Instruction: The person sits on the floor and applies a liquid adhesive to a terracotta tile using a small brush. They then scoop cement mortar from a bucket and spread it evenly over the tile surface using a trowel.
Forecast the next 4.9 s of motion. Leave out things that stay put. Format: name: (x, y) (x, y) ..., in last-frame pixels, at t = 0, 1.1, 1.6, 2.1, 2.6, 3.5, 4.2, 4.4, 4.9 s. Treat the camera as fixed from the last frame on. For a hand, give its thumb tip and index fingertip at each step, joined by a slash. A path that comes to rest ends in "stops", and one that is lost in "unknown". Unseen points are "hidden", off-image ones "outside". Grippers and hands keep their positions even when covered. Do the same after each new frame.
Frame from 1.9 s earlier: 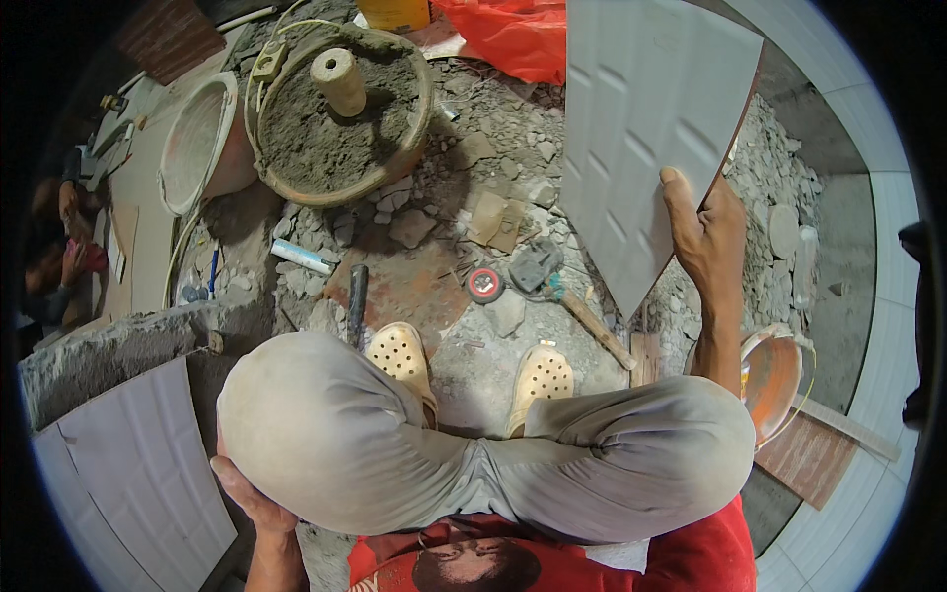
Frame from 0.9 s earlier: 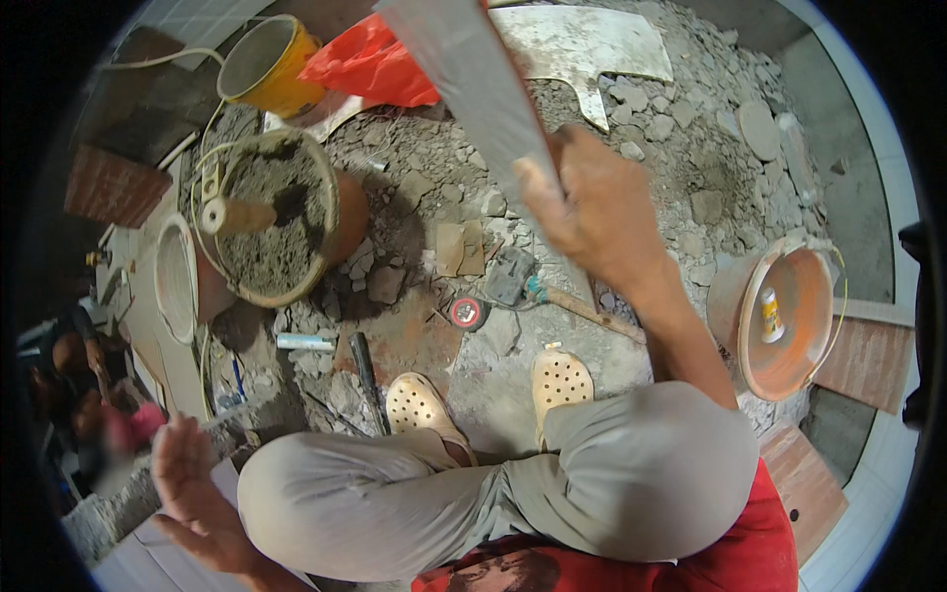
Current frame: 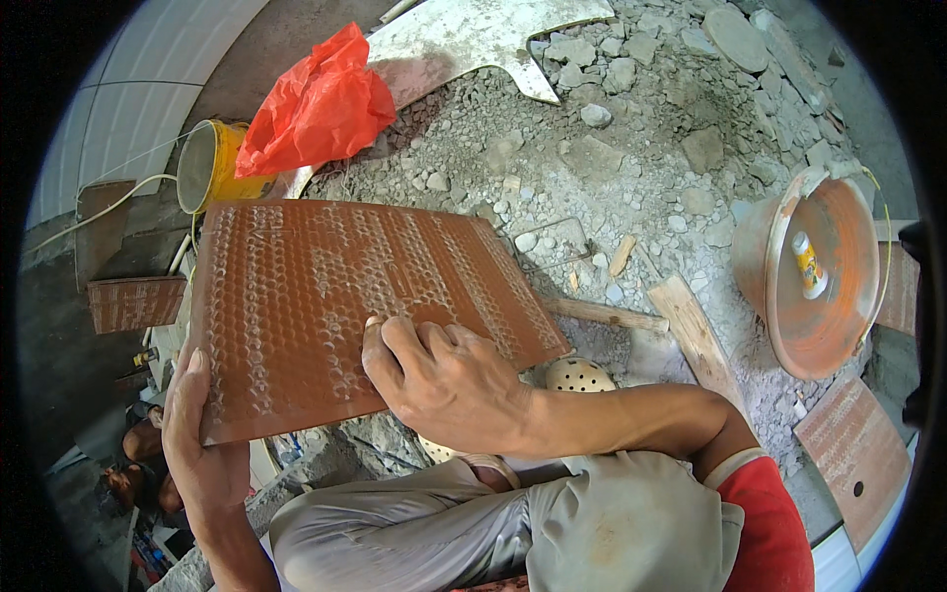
terracotta-backed tile with white face: (355, 303) (437, 274) (513, 339) (511, 323) (512, 328) (480, 354) stops
wooden-handled trowel: (227, 332) (227, 332) (227, 332) (227, 332) (227, 332) (220, 285) (284, 306) (294, 321) (283, 342)
left hand: (184, 366)/(208, 330) (297, 506)/(288, 416) (452, 443)/(456, 423) (440, 428)/(436, 419) (466, 419)/(459, 413) (295, 363)/(300, 348) stops
right hand: (406, 368)/(386, 327) (637, 195)/(628, 207) (621, 269)/(641, 280) (622, 278)/(643, 283) (281, 290)/(194, 270) (220, 273)/(223, 251) (287, 325)/(309, 292) (293, 337)/(319, 312) (280, 353)/(311, 353)

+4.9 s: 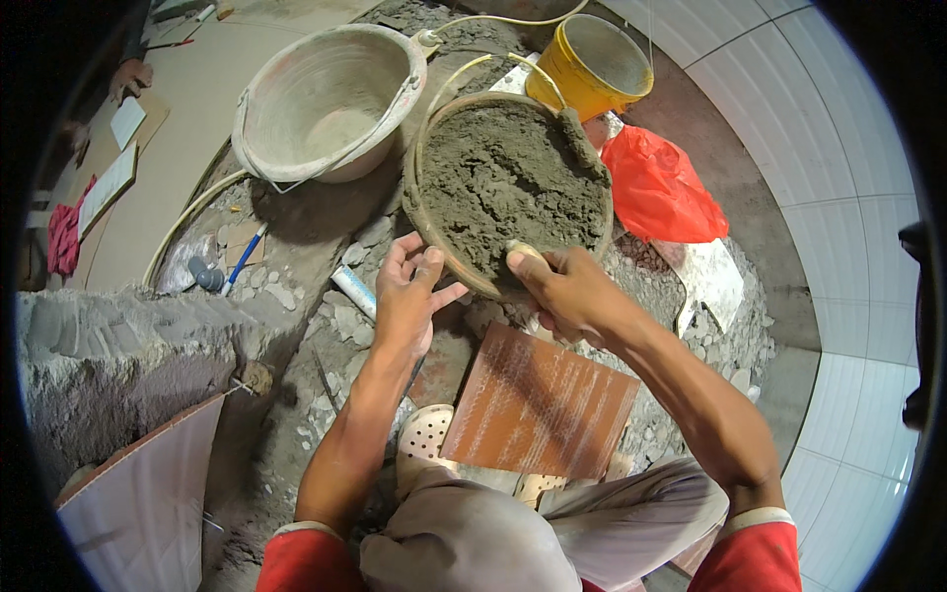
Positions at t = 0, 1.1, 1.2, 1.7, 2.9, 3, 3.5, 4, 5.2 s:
wooden-handled trowel: (518, 252) (565, 259) (570, 259) (603, 252) (598, 446) (595, 446) (596, 444) (586, 448) (576, 443)
blue pen: (244, 259) (244, 259) (244, 259) (244, 259) (259, 238) (260, 237) (216, 191) (188, 149) hidden
left hand: (435, 248)/(429, 238) (425, 252)/(422, 237) (423, 254)/(422, 239) (442, 336)/(445, 319) (270, 246)/(258, 238) (266, 249)/(255, 242) (225, 214)/(219, 188) (257, 221)/(213, 189) (438, 366)/(445, 367)
right hand: (510, 255)/(534, 300) (571, 272)/(572, 300) (577, 273)/(576, 301) (620, 270)/(623, 302) (621, 477)/(616, 466) (618, 478)/(611, 466) (616, 475)/(606, 462) (608, 477)/(602, 474) (589, 485)/(605, 464)

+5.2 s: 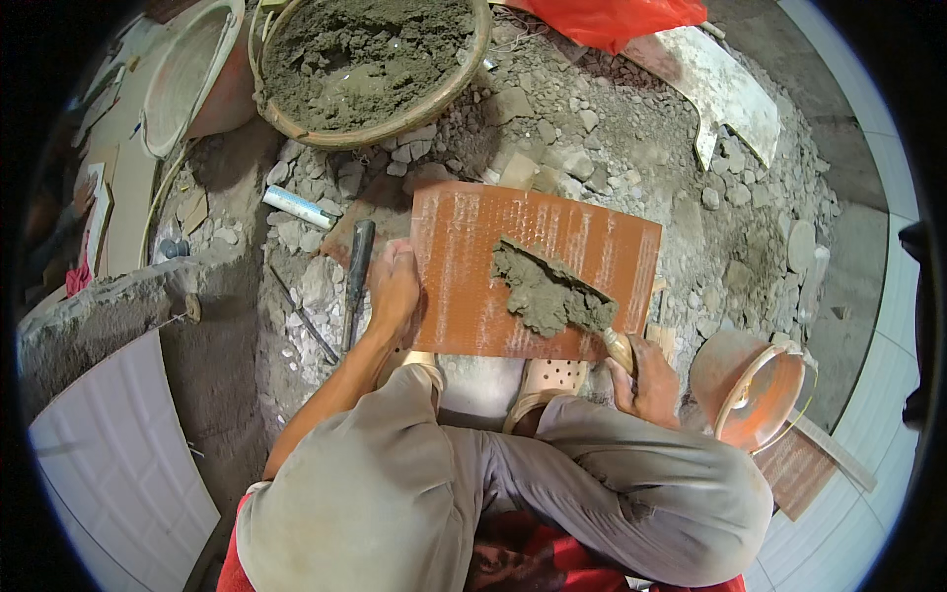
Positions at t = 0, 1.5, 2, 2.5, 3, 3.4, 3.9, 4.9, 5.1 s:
terracotta-backed tile with white face: (533, 274) (534, 279) (548, 276) (561, 274) (573, 271) (599, 281) (630, 250) (607, 295) (603, 315)
wooden-handled trowel: (580, 308) (576, 332) (591, 323) (607, 314) (622, 304) (622, 304) (647, 281) (664, 362) (664, 374)
left hand: (405, 247)/(418, 247) (439, 213)/(447, 217) (544, 116)/(546, 129) (522, 126)/(528, 140) (400, 207)/(422, 214) (399, 207)/(420, 207) (437, 151)/(450, 152) (543, 216)/(548, 232) (549, 248)/(541, 262)
right hand: (613, 365)/(629, 336) (615, 364)/(625, 344) (834, 344)/(831, 328) (752, 299)/(748, 291) (651, 348)/(648, 344) (647, 332)/(643, 319) (683, 290)/(675, 278) (674, 387)/(668, 384) (669, 404)/(665, 402)

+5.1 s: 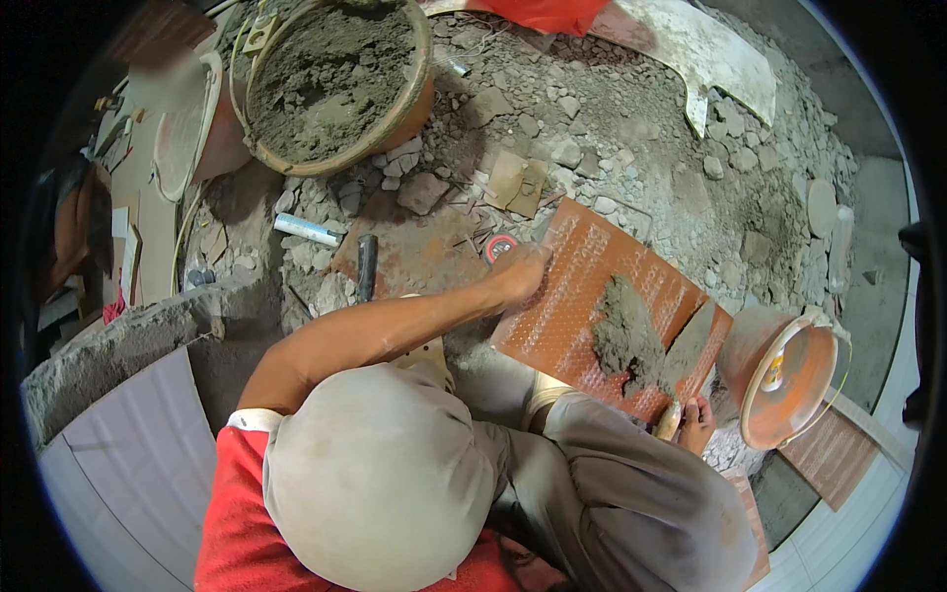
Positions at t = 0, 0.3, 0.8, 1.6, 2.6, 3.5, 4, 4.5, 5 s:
terracotta-backed tile with white face: (611, 311) (614, 308) (615, 309) (613, 321) (613, 323) (592, 288) (502, 261) stops
wooden-handled trowel: (682, 367) (686, 364) (694, 350) (695, 351) (685, 375) (669, 339) (590, 272) (609, 271) (576, 290)
left hand: (541, 249)/(539, 263) (529, 276)/(520, 263) (478, 280)/(500, 250) (225, 223)/(208, 240) (188, 226)/(189, 224) (477, 264)/(482, 263) (382, 265)/(390, 260) (385, 263)/(396, 261) (384, 249)/(396, 266)
right hand: (692, 398)/(689, 396) (695, 396)/(691, 394) (687, 378)/(685, 377) (674, 351)/(672, 352) (699, 397)/(693, 395) (703, 345)/(695, 338) (635, 268)/(635, 260) (601, 336)/(617, 320) (606, 328)/(626, 316)

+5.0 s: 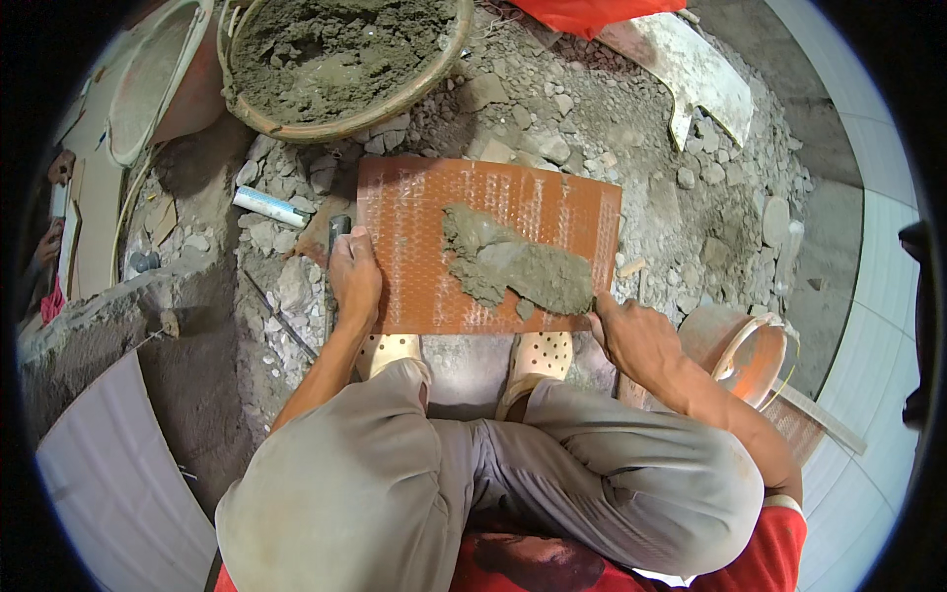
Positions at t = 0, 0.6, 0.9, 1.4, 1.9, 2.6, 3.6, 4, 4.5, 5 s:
terracotta-backed tile with white face: (488, 247) (485, 249) (487, 247) (486, 248) (488, 246) (478, 241) (433, 238) stops
wooden-handled trowel: (555, 281) (561, 265) (593, 297) (548, 246) (591, 273) outside (396, 29) (351, 57) (341, 116) (347, 90)
left hand: (357, 229)/(365, 248) (360, 230)/(366, 250) (360, 231)/(368, 247) (359, 234)/(366, 250) (358, 234)/(365, 248) (351, 223)/(349, 220) (307, 135)/(309, 135) (308, 134)/(310, 136) (308, 138)/(309, 137) (294, 187)/(292, 177)
right hand: (593, 319)/(610, 308) (599, 303)/(612, 304) (629, 329)/(643, 339) (591, 278)/(605, 272) (639, 302)/(645, 324) (621, 43)/(642, 38) (402, 8)/(441, 1) (369, 58)/(397, 62) (312, 94)/(332, 131) (332, 85)/(356, 113)

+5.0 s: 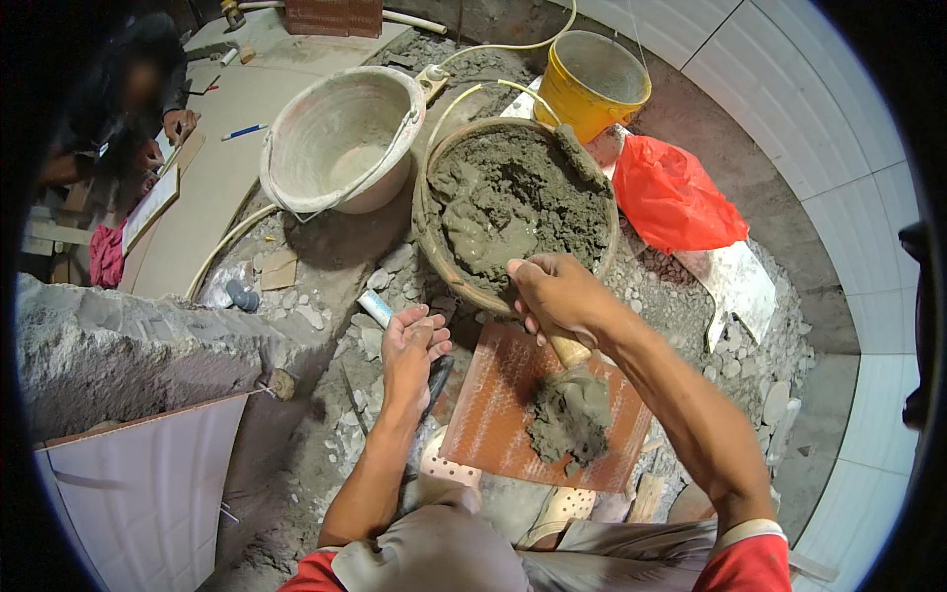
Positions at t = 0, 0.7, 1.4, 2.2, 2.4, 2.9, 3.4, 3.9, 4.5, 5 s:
terracotta-backed tile with white face: (545, 408) (545, 408) (547, 412) (562, 419) (561, 417) (553, 410) (557, 413) (554, 413) (560, 414) (562, 416)
wooden-handled trowel: (518, 274) (513, 274) (622, 346) (604, 419) (601, 430) (574, 413) (562, 408) (573, 415) (572, 406) (554, 393)
left hand: (428, 319)/(423, 306) (423, 314)/(421, 297) (450, 384)/(449, 371) (449, 386)/(457, 378) (450, 388)/(459, 381) stops
right hand: (510, 265)/(517, 294) (508, 267)/(509, 294) (669, 422)/(661, 408) (636, 462)/(640, 455) (629, 450)/(631, 472) (611, 438)/(621, 438) (608, 426)/(617, 421) (613, 436)/(622, 430) (606, 421)/(619, 432) (588, 405)/(599, 405)

